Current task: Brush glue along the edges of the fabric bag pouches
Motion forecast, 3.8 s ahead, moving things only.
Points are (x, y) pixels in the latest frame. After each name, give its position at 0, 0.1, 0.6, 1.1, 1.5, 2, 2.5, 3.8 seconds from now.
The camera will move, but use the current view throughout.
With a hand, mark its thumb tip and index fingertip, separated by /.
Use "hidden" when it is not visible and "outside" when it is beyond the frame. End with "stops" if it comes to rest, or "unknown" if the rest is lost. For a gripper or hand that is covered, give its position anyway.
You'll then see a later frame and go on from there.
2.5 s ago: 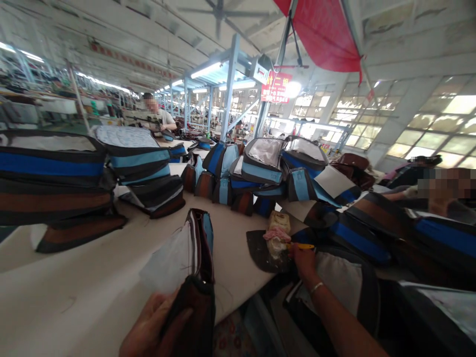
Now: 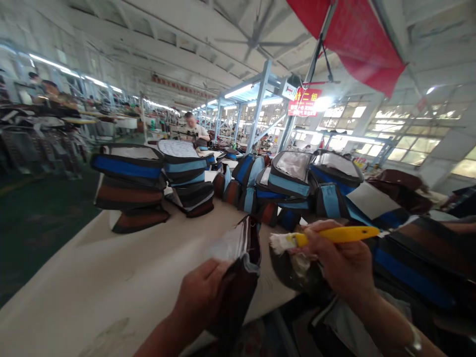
yellow-handled glue brush: (321, 237) (299, 247) (223, 270) (237, 259) (249, 263) (319, 244) (284, 257) (258, 253)
fabric pouch with light blue panel: (234, 273) (225, 278) (216, 278) (210, 306) (210, 303) (197, 279) (191, 266) (197, 291)
left hand: (230, 277)/(235, 266) (210, 271)/(208, 256) (197, 297)/(192, 273) (207, 260)/(214, 262) (203, 257)/(208, 263) (170, 230)/(171, 229) (228, 309)/(210, 278) (214, 287)/(218, 288)
right hand: (307, 235)/(308, 235) (300, 240)/(300, 243) (235, 253)/(231, 264) (232, 255)/(223, 253) (231, 262)/(222, 260) (306, 238)/(307, 239) (282, 251)/(284, 253) (254, 252)/(253, 258)

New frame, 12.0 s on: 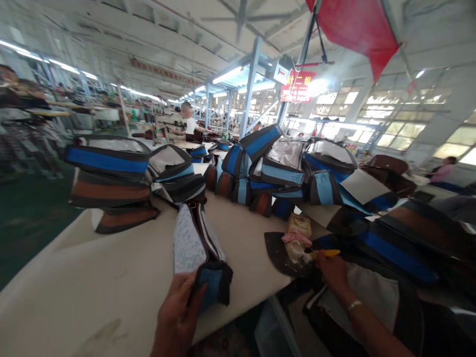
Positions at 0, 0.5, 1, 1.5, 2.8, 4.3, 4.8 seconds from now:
yellow-handled glue brush: (321, 255) (288, 256) (282, 278) (318, 255) (248, 312) (197, 296) (263, 297)
fabric pouch with blue-white patterned panel: (201, 256) (208, 280) (209, 284) (204, 278) (198, 307) hidden hidden
left hand: (204, 289)/(207, 276) (230, 282)/(233, 287) (228, 283)/(230, 290) (219, 285)/(227, 272) (168, 290)/(163, 284) unknown
right hand: (316, 247)/(320, 262) (272, 254)/(270, 252) (270, 280)/(263, 274) (299, 255)/(296, 252) (256, 286)/(253, 299) (178, 298)/(177, 290) unknown

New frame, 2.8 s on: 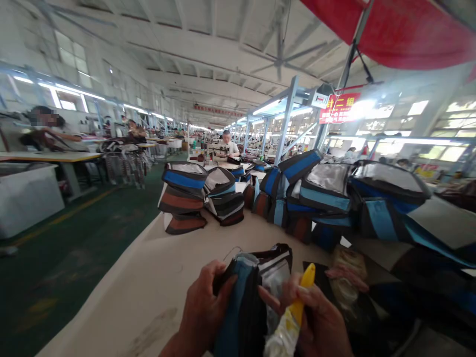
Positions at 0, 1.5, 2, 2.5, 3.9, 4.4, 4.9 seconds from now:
yellow-handled glue brush: (296, 308) (252, 287) (309, 304) (386, 327) hidden hidden hidden
fabric pouch with blue-white patterned panel: (251, 297) hidden hidden (247, 277) hidden hidden (174, 324)
right hand: (303, 289)/(300, 299) (239, 282)/(238, 277) unknown

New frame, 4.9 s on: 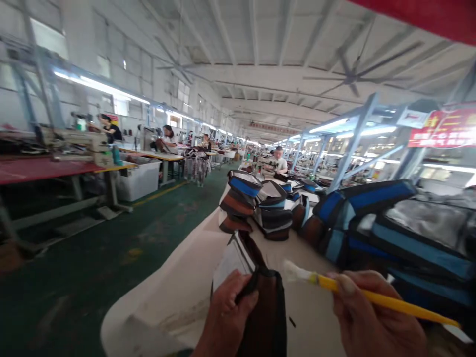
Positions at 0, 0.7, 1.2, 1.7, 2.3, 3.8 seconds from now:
yellow-handled glue brush: hidden (318, 289) (351, 287) (351, 300) (328, 295) (333, 270)
fabric pouch with blue-white patterned panel: (249, 293) (258, 287) (261, 289) (268, 295) (269, 292) (296, 306)
left hand: (257, 291)/(262, 288) (273, 287)/(276, 293) (275, 288)/(280, 289) (302, 320)/(301, 323) (302, 330)/(302, 335) (284, 284)/(290, 278)

